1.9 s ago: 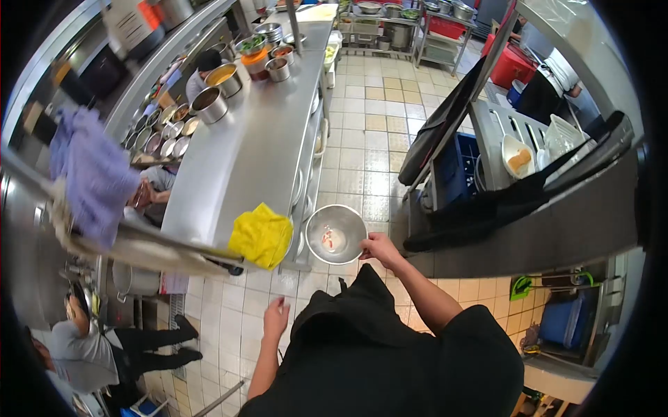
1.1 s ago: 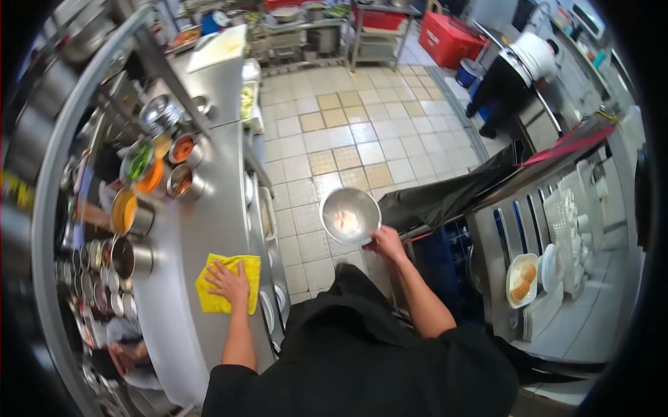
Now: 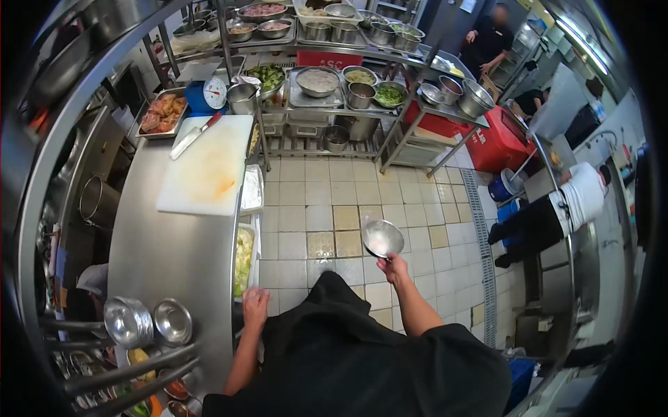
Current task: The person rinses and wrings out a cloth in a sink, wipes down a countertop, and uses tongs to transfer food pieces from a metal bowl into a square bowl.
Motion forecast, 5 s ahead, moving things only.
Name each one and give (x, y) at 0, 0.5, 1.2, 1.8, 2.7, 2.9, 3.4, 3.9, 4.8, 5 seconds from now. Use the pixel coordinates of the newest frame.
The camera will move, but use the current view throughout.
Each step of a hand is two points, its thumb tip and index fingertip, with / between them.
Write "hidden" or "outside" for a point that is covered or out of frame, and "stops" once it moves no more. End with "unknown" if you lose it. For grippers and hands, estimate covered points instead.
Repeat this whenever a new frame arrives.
small steel mixing bowl: (382, 239) (345, 117) hidden hidden hidden hidden hidden hidden hidden hidden
left hand: (267, 293)/(266, 297) (292, 315)/(298, 322) (322, 288)/(321, 296) (399, 330)/(398, 329) (383, 404)/(387, 398) (369, 410)/(371, 406) outside outside unknown
right hand: (388, 255)/(386, 254) (350, 125)/(349, 127) (323, 151)/(319, 153) (266, 359)/(272, 355) (238, 362)/(238, 356) (237, 362)/(236, 356) outside outside unknown

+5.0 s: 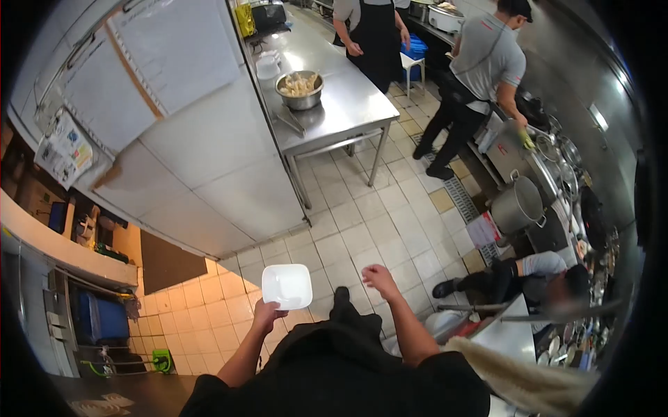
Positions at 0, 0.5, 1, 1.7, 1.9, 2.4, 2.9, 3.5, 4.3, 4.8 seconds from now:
white square bowl: (287, 286) (285, 210) (300, 140) (291, 127) (293, 128) (295, 131) (297, 134) (301, 120) (302, 114) (302, 114)
metal tongs: (290, 121) (290, 121) (290, 121) (290, 121) (293, 119) (293, 116) (309, 67) (303, 76) (311, 97) (304, 68)
left hand: (278, 305)/(279, 297) (277, 225)/(277, 221) (295, 150)/(293, 149) (293, 134)/(287, 136) (294, 134)/(289, 136) (295, 136)/(290, 138) (297, 141)/(293, 143) (302, 123)/(300, 127) (304, 121)/(299, 123) (302, 122)/(291, 127)
right hand: (363, 271)/(363, 272) (303, 132)/(313, 129) (310, 93)/(312, 97) (305, 124)/(299, 116) (305, 122)/(303, 120) (303, 113)/(302, 109) (318, 60)/(306, 54) (308, 67)/(307, 68) (319, 90)/(314, 86) (311, 63)/(311, 58)

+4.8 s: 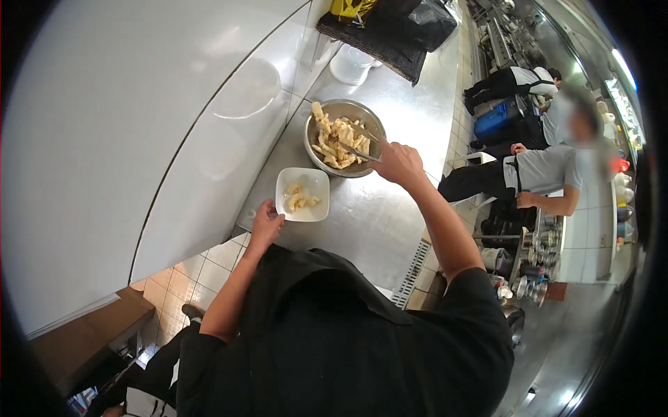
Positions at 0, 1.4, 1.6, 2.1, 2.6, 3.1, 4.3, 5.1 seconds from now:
metal tongs: (365, 147) (324, 206) stops
left hand: (283, 216)/(272, 201) (291, 203)/(291, 196) (295, 200)/(294, 194) (299, 199)/(293, 200) (292, 197)/(290, 195) (289, 197)/(285, 198) (290, 194)/(285, 183) (286, 192)/(284, 184)
right hand: (376, 162)/(387, 151) (334, 223)/(337, 199) (338, 225)/(340, 202) stops

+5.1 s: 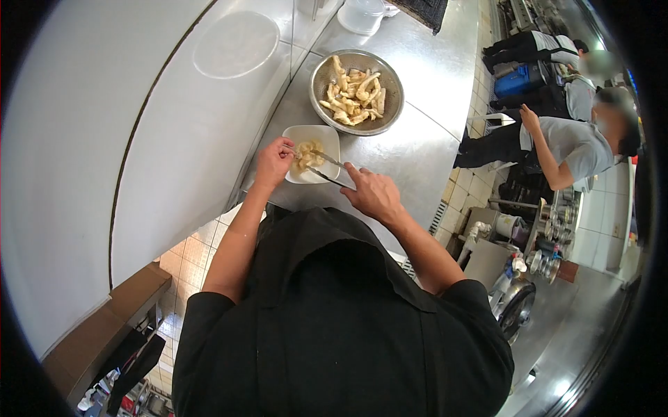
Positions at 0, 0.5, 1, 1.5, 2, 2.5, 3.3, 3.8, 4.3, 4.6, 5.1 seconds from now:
metal tongs: (334, 172) (325, 165) (323, 161) (371, 103) (372, 94) (345, 164) (397, 107) (415, 109) (379, 153) (339, 163) (383, 115)
pale battered food pieces: (353, 95) (353, 95) (353, 95) (353, 95) (353, 95) (353, 95) (353, 95) (356, 96) (341, 135) (311, 160) (311, 159)
left hand: (292, 154)/(290, 145) (288, 158)/(287, 150) (263, 184)/(267, 178) (268, 207)/(267, 205) (272, 211)/(268, 218) (310, 185)/(294, 148) (300, 180)/(281, 152) (302, 181)/(279, 150) (303, 185)/(276, 150) (317, 180)/(288, 144) (316, 177)/(290, 143)
right hand: (347, 190)/(352, 167) (340, 179)/(339, 164) (336, 180)/(340, 160) (381, 126)/(396, 117) (384, 112)/(390, 109) (354, 179)/(368, 168) (391, 110)/(408, 119) (420, 123)/(430, 132) (388, 170)/(396, 169) (348, 181)/(364, 173) (396, 140)/(409, 123)

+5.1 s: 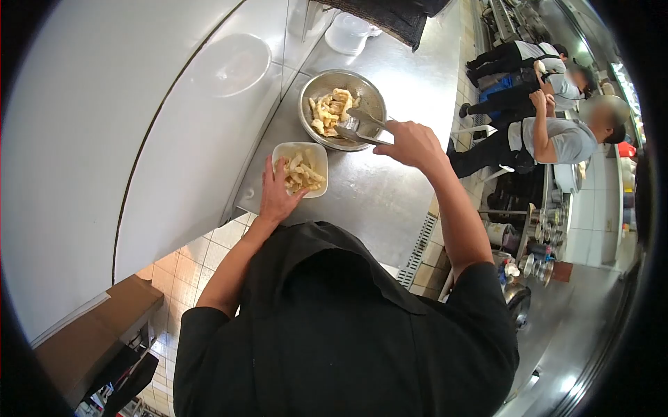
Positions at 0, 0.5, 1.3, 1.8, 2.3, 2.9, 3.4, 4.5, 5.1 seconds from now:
metal tongs: (367, 129) (351, 129) (341, 168) (339, 165) (366, 125) (369, 134) (338, 165) (338, 168) (358, 125)
left hand: (306, 191)/(281, 158) (302, 194)/(276, 160) (297, 184)/(267, 141) (307, 181)/(297, 143) (307, 184)/(304, 140) (296, 196)/(271, 151) (310, 187)/(311, 149) (291, 193)/(262, 152) (305, 187)/(291, 156)
right hand: (380, 152)/(392, 136) (367, 142)/(373, 133) (362, 181)/(368, 169) (359, 179)/(366, 162) (375, 143)/(390, 140) (380, 153)/(382, 143) (354, 178)/(361, 167) (353, 182)/(359, 172) (370, 144)/(383, 132)

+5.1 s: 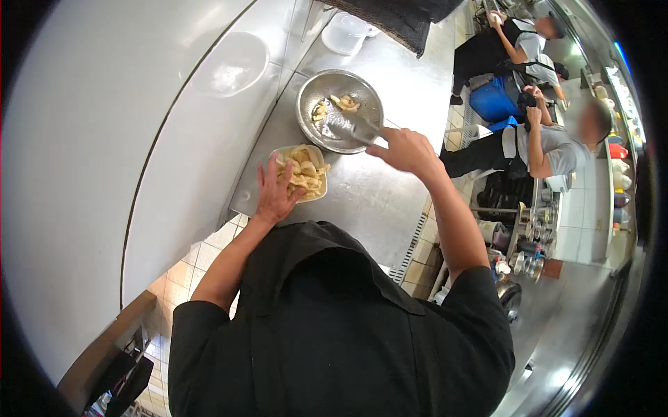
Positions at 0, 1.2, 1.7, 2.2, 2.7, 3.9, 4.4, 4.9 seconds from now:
white square bowl: (299, 174) (297, 177) (299, 176) (296, 178) (296, 178) (300, 176) (300, 175) (314, 179)
large round metal bowl: (339, 112) (339, 112) (339, 112) (339, 112) (339, 112) (339, 112) (339, 112) (323, 106)
metal tongs: (360, 130) (333, 188) (359, 121) (350, 122) (332, 151) (319, 186) (368, 133) (363, 120)
pale battered food pieces: (303, 173) (303, 173) (303, 173) (303, 173) (303, 173) (303, 173) (303, 173) (319, 179)
left hand: (304, 191)/(290, 161) (308, 200)/(303, 165) (301, 201)/(287, 168) (262, 215)/(252, 200) (264, 214)/(258, 201) (287, 194)/(284, 171) (276, 190)/(265, 170) (292, 200)/(291, 183)
right hand: (372, 151)/(385, 138) (346, 196)/(349, 196) (365, 137)/(378, 136) (360, 138)/(368, 132) (346, 166)/(349, 154) (340, 201)/(343, 182) (373, 155)/(382, 145) (359, 130)/(368, 125)

